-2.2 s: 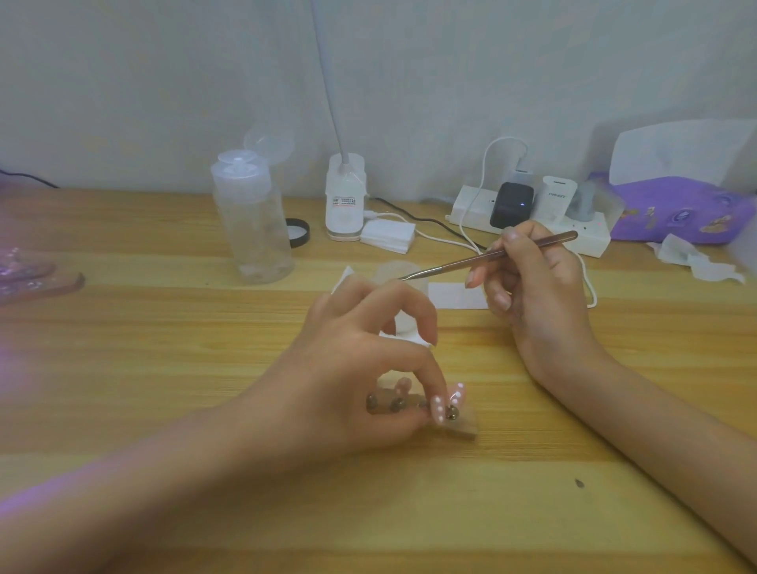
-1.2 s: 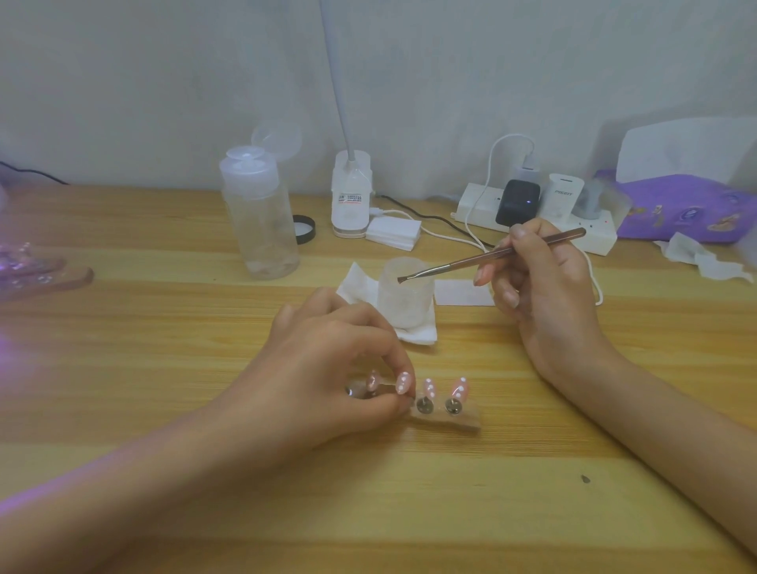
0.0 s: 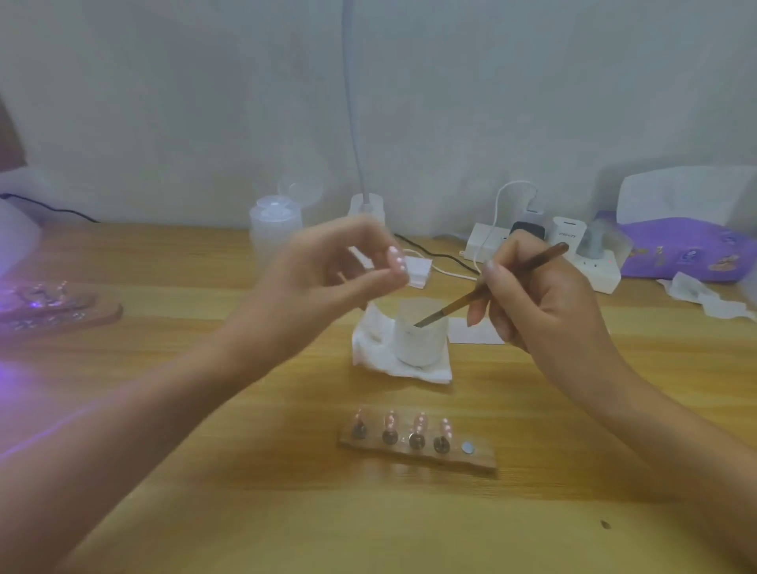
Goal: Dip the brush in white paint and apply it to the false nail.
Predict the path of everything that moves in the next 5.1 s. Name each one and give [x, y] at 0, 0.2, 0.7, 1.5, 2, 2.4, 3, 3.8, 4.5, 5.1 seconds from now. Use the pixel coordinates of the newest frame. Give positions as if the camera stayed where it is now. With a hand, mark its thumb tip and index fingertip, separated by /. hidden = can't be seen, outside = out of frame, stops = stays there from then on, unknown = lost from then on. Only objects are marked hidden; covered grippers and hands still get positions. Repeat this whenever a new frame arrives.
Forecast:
pink polka-dot false nail on metal stand: [396, 263] [373, 287] [384, 292] [392, 299] [399, 312] stops
left hand: [412, 275]/[400, 279] [388, 301]/[377, 298] [391, 296]/[387, 300] [383, 307]/[382, 312] [390, 317]/[383, 319] [393, 318]/[386, 320] [393, 321]/[386, 322] [397, 323]/[386, 326] stops
right hand: [488, 263]/[494, 290] [475, 269]/[479, 296] [500, 261]/[494, 286] [492, 260]/[491, 287] [526, 268]/[518, 291] [515, 268]/[502, 291] [516, 263]/[509, 291] [518, 267]/[514, 289] [511, 269]/[505, 292] [513, 268]/[507, 291]

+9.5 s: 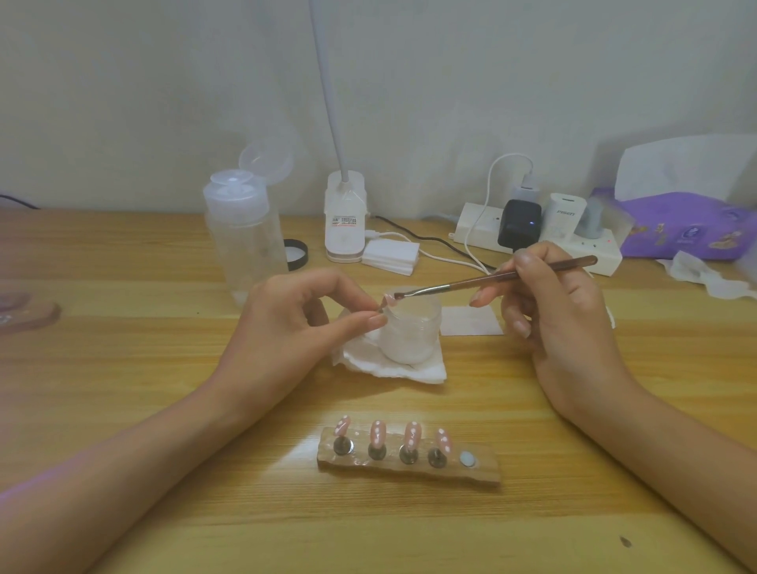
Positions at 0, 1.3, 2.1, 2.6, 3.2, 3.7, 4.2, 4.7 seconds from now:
thin brown nail brush: [494, 278] [548, 248] [485, 277] [481, 280] [489, 280] [493, 284] [483, 280] [496, 277]
right hand: [518, 248]/[510, 273] [559, 219]/[565, 236] [511, 246]/[507, 272] [508, 246]/[507, 276] [515, 243]/[515, 275] [516, 250]/[516, 279] [513, 244]/[509, 277] [519, 245]/[520, 276]

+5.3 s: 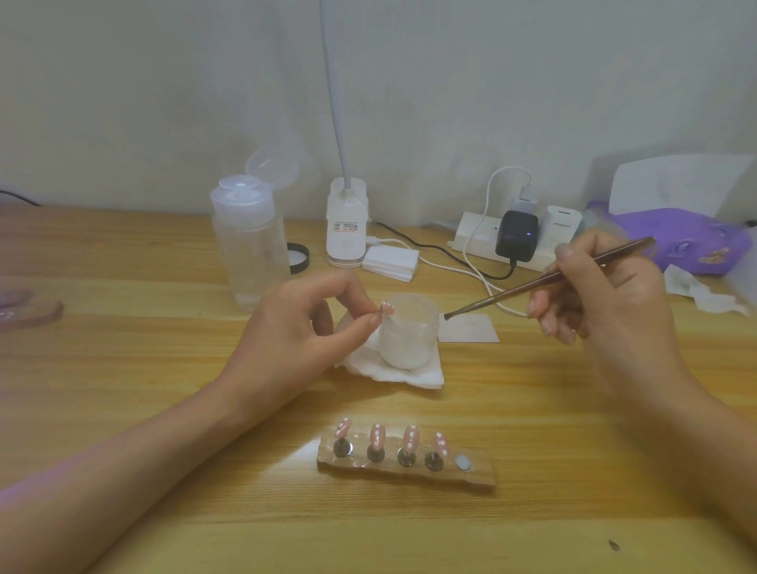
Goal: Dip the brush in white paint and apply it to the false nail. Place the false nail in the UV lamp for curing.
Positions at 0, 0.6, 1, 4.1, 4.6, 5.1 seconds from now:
thin brown nail brush: [549, 278] [566, 296] [469, 202] outside outside outside
pink polka-dot false nail on metal stand: [387, 309] [387, 309] [383, 294] outside stops
left hand: [379, 319]/[369, 328] [377, 317]/[367, 325] [370, 301]/[355, 284] outside outside outside
right hand: [560, 239]/[569, 274] [567, 272]/[559, 282] [434, 289]/[443, 276] outside unknown

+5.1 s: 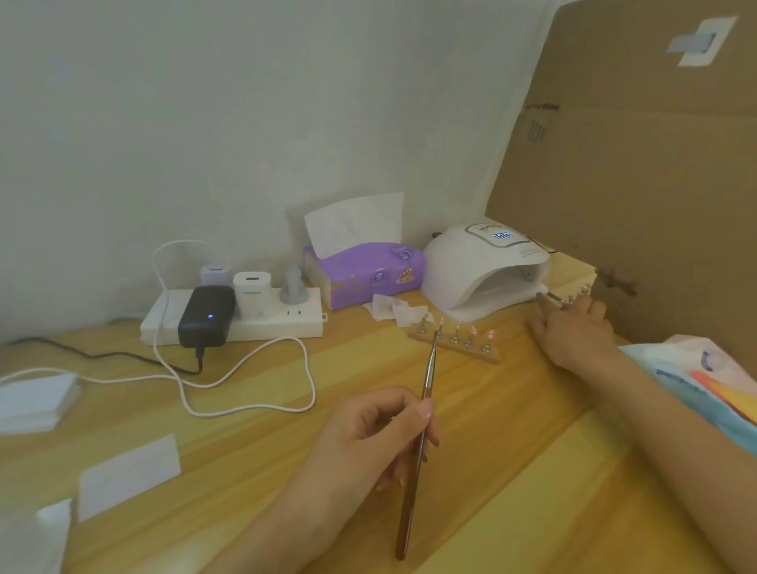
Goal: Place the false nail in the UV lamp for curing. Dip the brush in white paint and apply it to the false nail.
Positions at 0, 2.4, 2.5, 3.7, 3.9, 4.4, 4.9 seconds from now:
thin brown nail brush: [419, 443] [414, 435] [408, 417] hidden hidden hidden hidden
wooden nail holder strip: [574, 303] [577, 284] [577, 284] hidden hidden hidden hidden
left hand: [437, 404]/[441, 445] [424, 389]/[431, 427] [401, 375]/[418, 400] unknown

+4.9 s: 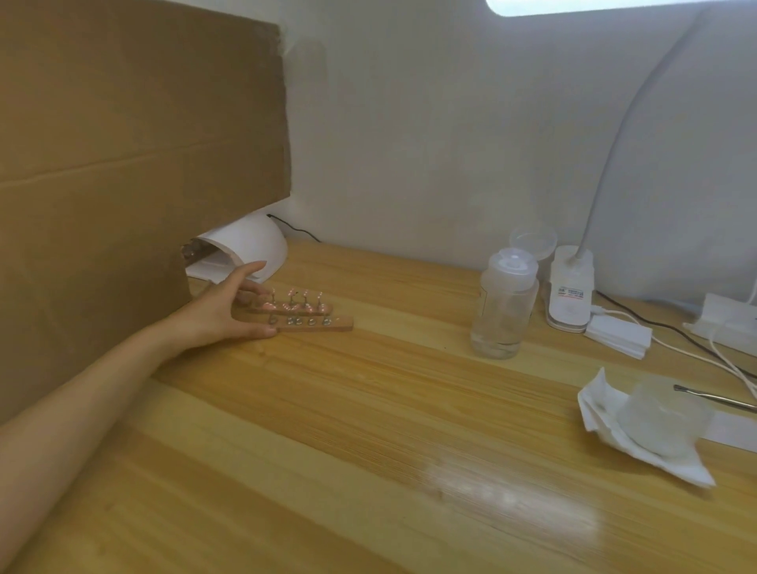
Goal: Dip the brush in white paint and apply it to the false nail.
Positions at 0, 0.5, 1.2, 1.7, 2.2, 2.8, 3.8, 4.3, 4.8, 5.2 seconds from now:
thin brown nail brush: hidden hidden hidden hidden hidden hidden hidden [496, 358] [522, 366] [534, 359]

